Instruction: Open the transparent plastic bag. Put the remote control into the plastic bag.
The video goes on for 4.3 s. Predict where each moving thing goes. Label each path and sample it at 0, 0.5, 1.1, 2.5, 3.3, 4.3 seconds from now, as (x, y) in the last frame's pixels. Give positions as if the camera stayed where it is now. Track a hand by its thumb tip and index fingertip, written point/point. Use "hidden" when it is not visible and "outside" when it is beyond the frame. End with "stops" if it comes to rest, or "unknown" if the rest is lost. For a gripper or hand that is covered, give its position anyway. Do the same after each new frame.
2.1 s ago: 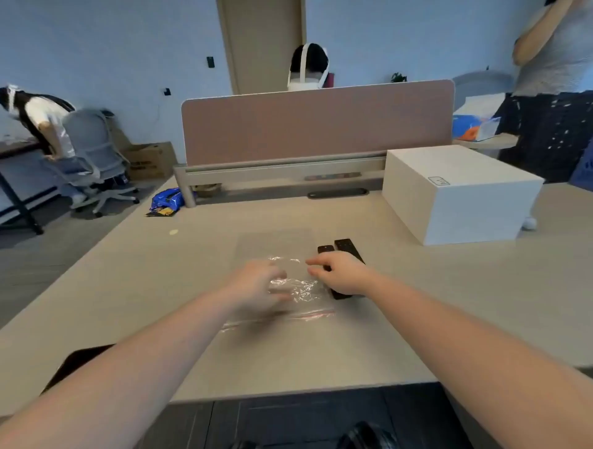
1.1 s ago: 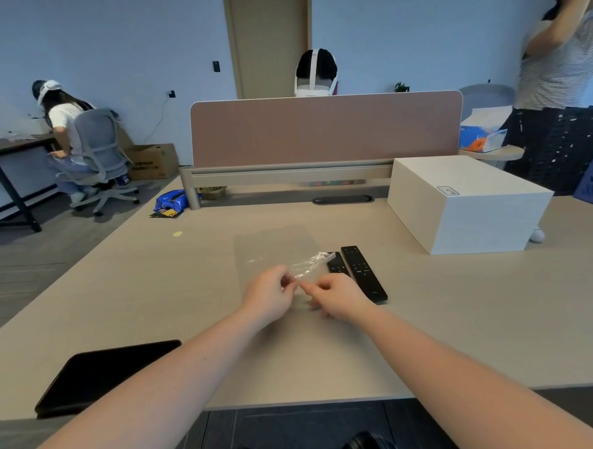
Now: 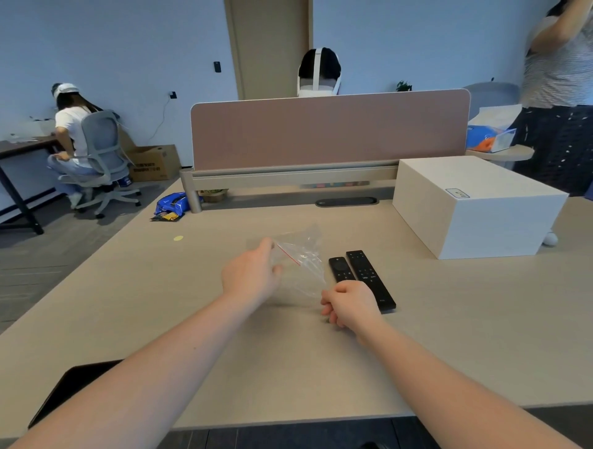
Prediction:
transparent zip plastic bag: (288, 263) (287, 269) (288, 276) (278, 262) (284, 271) (284, 261)
shorter black remote control: (343, 275) (347, 281) (348, 240) (259, 265) (248, 258) (260, 264)
longer black remote control: (371, 279) (371, 279) (371, 279) (371, 279) (360, 259) (328, 283)
left hand: (279, 262)/(274, 247) (276, 271)/(274, 267) (278, 269)/(276, 280) (295, 270)/(296, 279) (284, 266)/(285, 275) (276, 256)/(281, 256)
right hand: (328, 297)/(325, 305) (345, 299)/(356, 301) (356, 266)/(360, 252) (294, 300)/(291, 308) (348, 273)/(348, 264) (343, 292)/(339, 295)

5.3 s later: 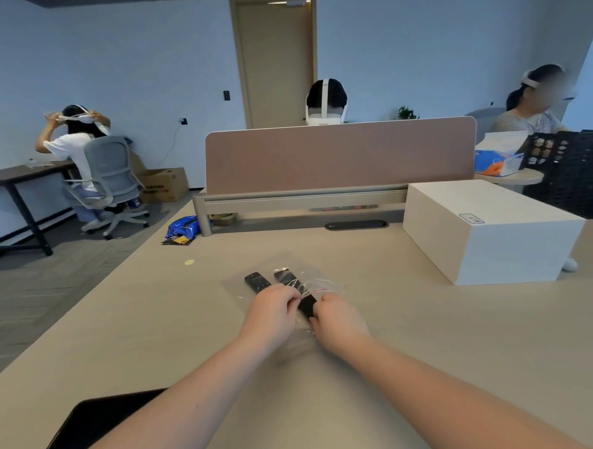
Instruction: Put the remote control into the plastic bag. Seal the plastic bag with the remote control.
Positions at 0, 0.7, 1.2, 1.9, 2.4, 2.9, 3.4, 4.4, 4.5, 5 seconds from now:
shorter black remote control: (261, 285) (261, 286) (269, 294) (272, 296) (271, 300) stops
longer black remote control: (297, 291) (285, 279) (286, 281) (292, 285) (291, 289) stops
left hand: (297, 294)/(301, 298) (289, 301)/(292, 304) (310, 358)/(304, 330) (285, 330)/(280, 335) (279, 344)/(270, 354) (280, 342)/(276, 350) (274, 340)/(274, 351) (278, 339)/(278, 346) (272, 336)/(273, 342) (268, 337)/(270, 338)
right hand: (315, 315)/(319, 314) (313, 319)/(304, 311) (355, 304)/(343, 300) (322, 338)/(310, 317) (310, 340)/(306, 333) (295, 337)/(298, 338) (286, 340)/(294, 347) (354, 331)/(349, 331) (340, 327)/(336, 323) (314, 327)/(320, 335)

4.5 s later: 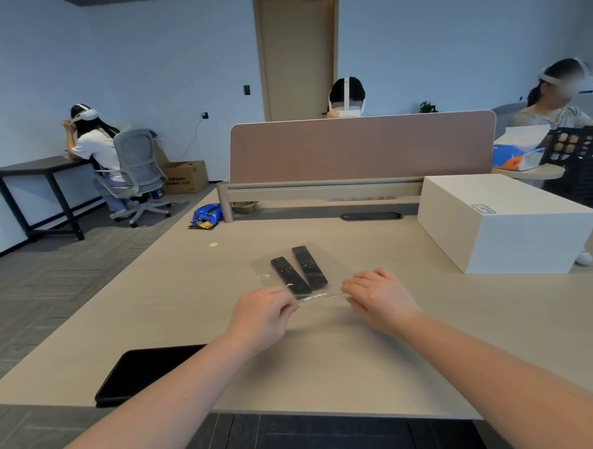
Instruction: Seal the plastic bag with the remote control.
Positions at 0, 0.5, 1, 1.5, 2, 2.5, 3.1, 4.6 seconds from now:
transparent zip plastic bag: (307, 276) (303, 276) (304, 277) (304, 279) (308, 281) (310, 291) (313, 295) (400, 256)
shorter black remote control: (291, 277) (289, 277) (289, 276) (289, 277) (290, 277) (292, 278) (291, 278) (389, 235)
longer black remote control: (309, 268) (308, 267) (308, 268) (309, 268) (310, 268) (312, 269) (311, 270) (405, 231)
left hand: (290, 306)/(291, 311) (287, 306)/(288, 308) (299, 307)/(289, 318) (298, 308)/(289, 320) (294, 309)/(285, 322) (303, 343)/(296, 348) (270, 289)/(266, 291) (369, 237)/(374, 225)
right hand: (352, 303)/(348, 299) (328, 301)/(333, 308) (327, 314)/(330, 313) (371, 312)/(358, 309) (399, 324)/(382, 312) (390, 321)/(386, 324) (381, 279)/(375, 276) (434, 236)/(426, 226)

